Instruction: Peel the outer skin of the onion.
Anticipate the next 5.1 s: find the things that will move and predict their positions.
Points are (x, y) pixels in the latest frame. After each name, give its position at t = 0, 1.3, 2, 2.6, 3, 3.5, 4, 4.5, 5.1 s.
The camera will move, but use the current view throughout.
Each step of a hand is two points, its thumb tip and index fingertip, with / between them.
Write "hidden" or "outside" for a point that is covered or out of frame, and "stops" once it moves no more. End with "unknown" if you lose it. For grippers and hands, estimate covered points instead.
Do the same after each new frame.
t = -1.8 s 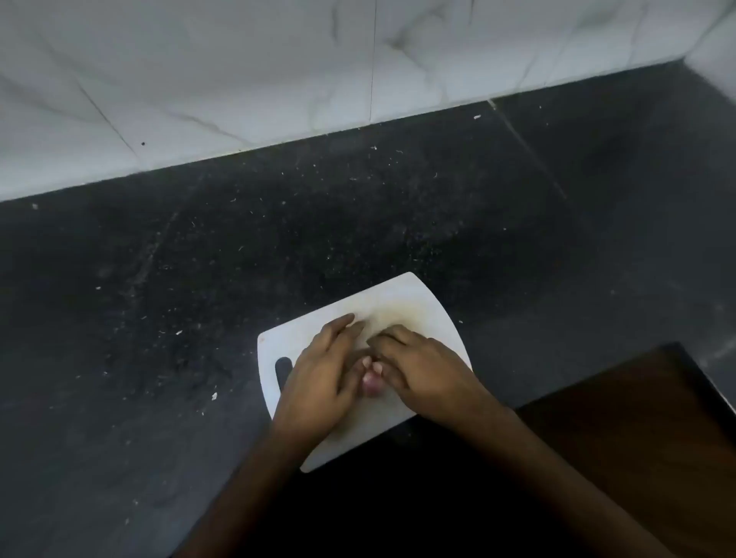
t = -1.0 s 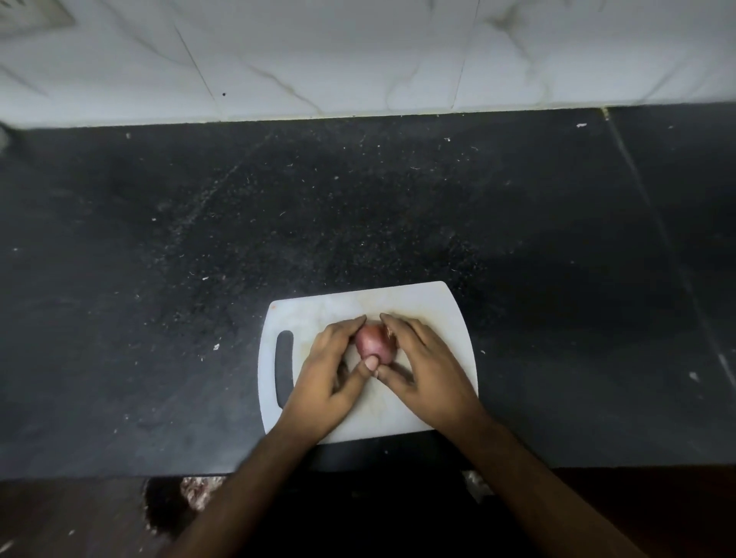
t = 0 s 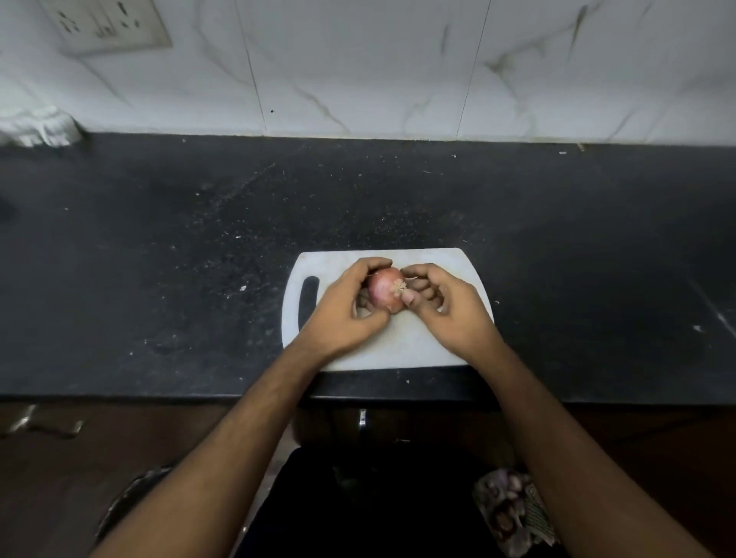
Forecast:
red onion: (388, 289) (389, 298) (402, 286) (391, 289) (388, 289) (388, 290) (384, 287) (386, 292) (384, 295)
left hand: (392, 309)/(389, 267) (397, 316)/(399, 277) (384, 277)/(395, 283) (408, 305)/(395, 278) (398, 307)/(392, 264) (395, 305)/(392, 271) (385, 303)/(390, 267) (388, 309)/(392, 274) (389, 314)/(388, 281)
right hand: (403, 296)/(402, 275) (414, 287)/(409, 294) (395, 305)/(409, 279) (411, 285)/(411, 276) (405, 297)/(406, 277) (402, 302)/(407, 285) (413, 296)/(407, 287) (410, 301)/(404, 295) (407, 303)/(404, 295)

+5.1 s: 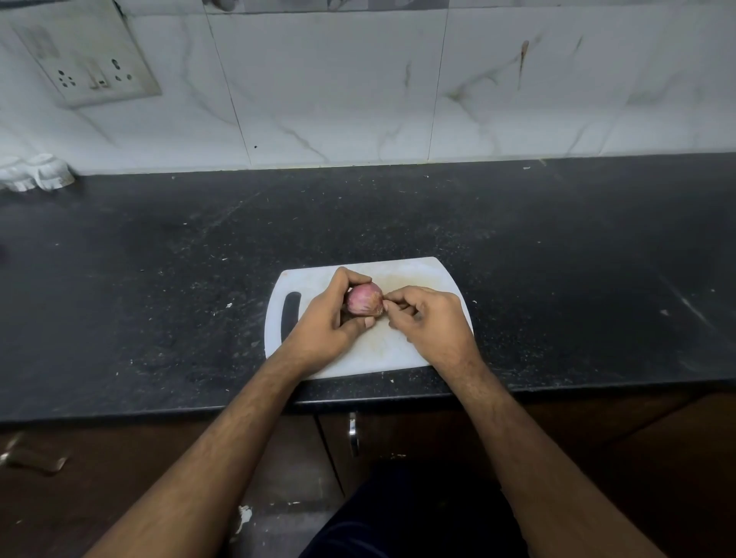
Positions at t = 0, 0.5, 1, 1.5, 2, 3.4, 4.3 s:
red onion: (365, 300) (361, 301) (362, 300) (361, 299) (349, 285) (367, 299) (381, 307)
left hand: (370, 318)/(368, 286) (374, 321)/(361, 285) (378, 321)/(358, 286) (379, 318)/(361, 287) (366, 305)/(349, 273) (381, 316)/(373, 281) (385, 320)/(384, 282)
right hand: (387, 306)/(385, 300) (387, 309)/(390, 308) (395, 299)/(393, 305) (379, 306)/(378, 304) (375, 303)/(374, 302) (377, 308)/(382, 298) (393, 291)/(392, 296)

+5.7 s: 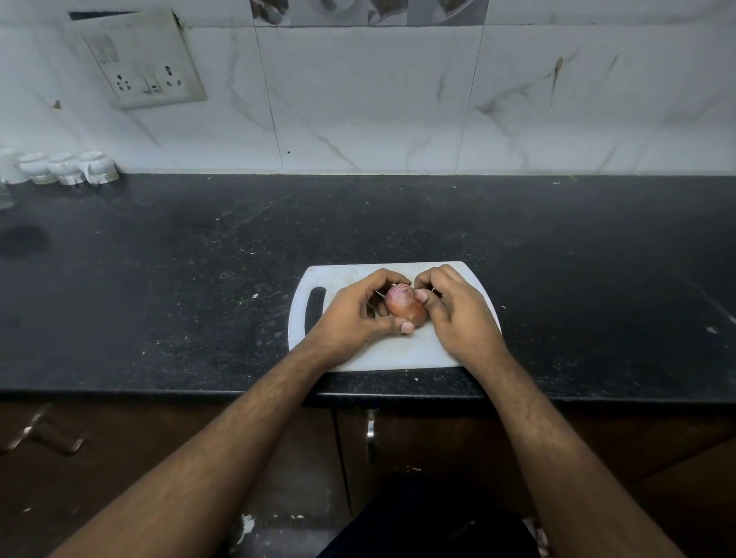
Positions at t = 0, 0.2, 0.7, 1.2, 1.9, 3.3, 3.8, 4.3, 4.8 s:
red onion: (405, 304) (406, 304) (406, 306) (404, 302) (402, 300) (386, 295) (383, 298) (394, 297) (390, 292)
left hand: (415, 326)/(408, 289) (415, 325)/(409, 289) (415, 327)/(410, 289) (413, 322)/(405, 285) (410, 319)/(403, 282) (415, 321)/(395, 282) (416, 323)/(391, 289) (404, 304)/(407, 282) (406, 302)/(405, 277)
right hand: (421, 290)/(417, 292) (419, 290)/(417, 286) (418, 289)/(418, 292) (435, 279)/(432, 287) (419, 292)/(418, 285) (412, 303)/(405, 286) (408, 302)/(406, 299) (415, 307)/(422, 317) (420, 292)/(419, 307)

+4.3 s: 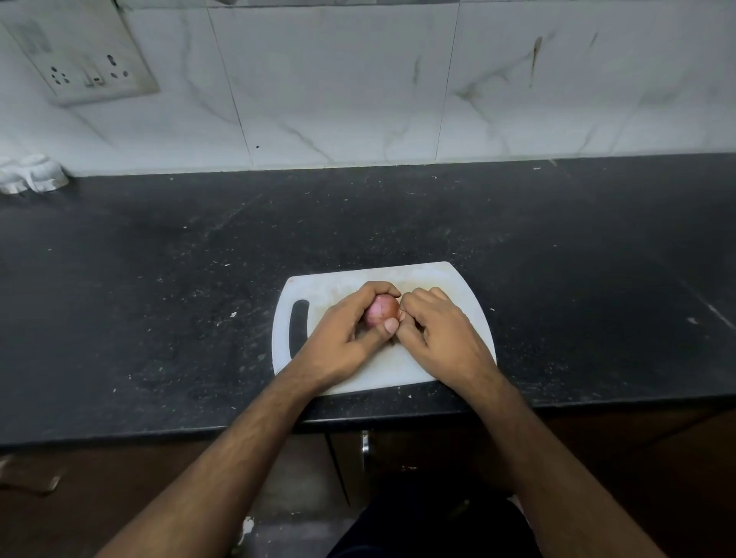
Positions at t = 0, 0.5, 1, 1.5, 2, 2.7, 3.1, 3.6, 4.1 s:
left hand: (393, 319)/(395, 294) (395, 316)/(392, 288) (407, 335)/(393, 294) (406, 329)/(390, 291) (401, 332)/(383, 294) (397, 327)/(381, 291) (400, 334)/(379, 289) (396, 328)/(377, 290) (400, 325)/(386, 287)
right hand: (404, 318)/(412, 329) (408, 303)/(408, 319) (404, 308)/(400, 305) (409, 304)/(404, 308) (428, 291)/(422, 301) (415, 300)/(412, 303) (404, 298)/(400, 295) (416, 299)/(416, 306) (410, 299)/(408, 291)

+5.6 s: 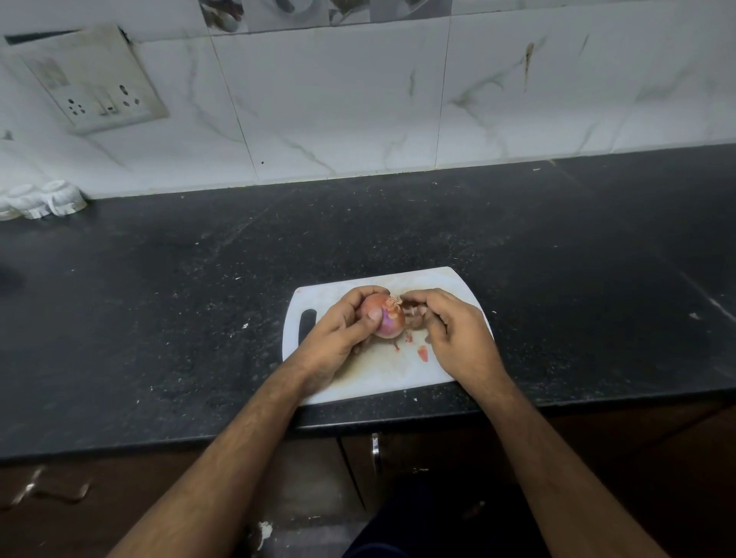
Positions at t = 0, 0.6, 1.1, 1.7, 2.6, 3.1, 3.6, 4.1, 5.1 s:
red onion: (383, 315) (388, 323) (384, 332) (381, 334) (386, 333) stops
left hand: (385, 311)/(387, 298) (386, 314)/(394, 302) (378, 314)/(395, 310) stops
right hand: (425, 312)/(403, 296) (405, 321)/(396, 315) (397, 334)/(392, 326) (405, 330)/(390, 326) (405, 331)/(396, 327) (397, 327)/(394, 327) (394, 337)/(392, 330) (397, 328)/(390, 329) (414, 310)/(409, 305)

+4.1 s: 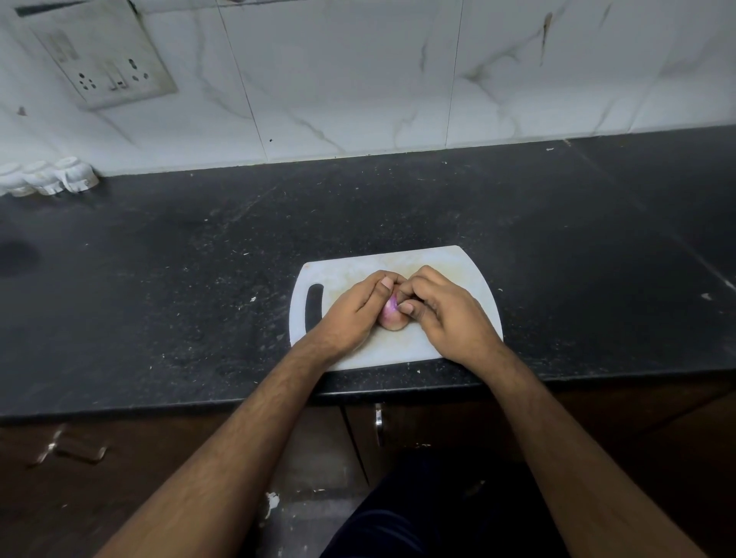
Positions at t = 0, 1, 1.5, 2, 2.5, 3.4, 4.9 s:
left hand: (390, 277)/(408, 287) (385, 280)/(403, 285) (388, 281)/(406, 288) (387, 281)/(405, 287) (387, 280)/(399, 284) (415, 325)/(404, 285) (418, 312)/(401, 288)
right hand: (402, 302)/(395, 303) (419, 285)/(415, 280) (402, 307)/(398, 298) (411, 293)/(408, 294) (410, 297)/(407, 291) (414, 291)/(411, 294) (417, 295)/(413, 298)

